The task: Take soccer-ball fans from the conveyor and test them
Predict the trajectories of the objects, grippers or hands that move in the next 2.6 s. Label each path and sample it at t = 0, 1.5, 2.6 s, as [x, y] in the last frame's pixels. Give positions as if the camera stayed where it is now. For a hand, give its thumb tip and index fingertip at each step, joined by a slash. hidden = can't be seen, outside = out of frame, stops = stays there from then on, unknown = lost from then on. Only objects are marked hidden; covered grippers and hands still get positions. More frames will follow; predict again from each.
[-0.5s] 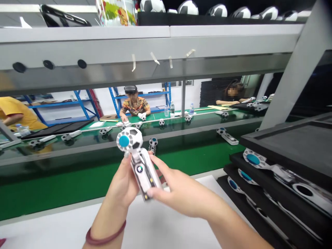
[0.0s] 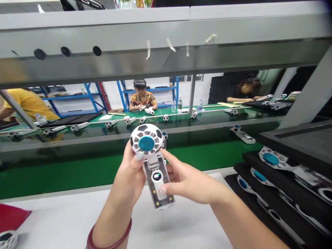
white soccer-ball handheld fan: [154, 166] [159, 154] [161, 155]
left hand: [147, 149]/[148, 137] [168, 166]/[155, 139] [174, 174]/[154, 138]
right hand: [158, 193]/[152, 149] [163, 182]/[160, 137] [168, 190]/[162, 137]

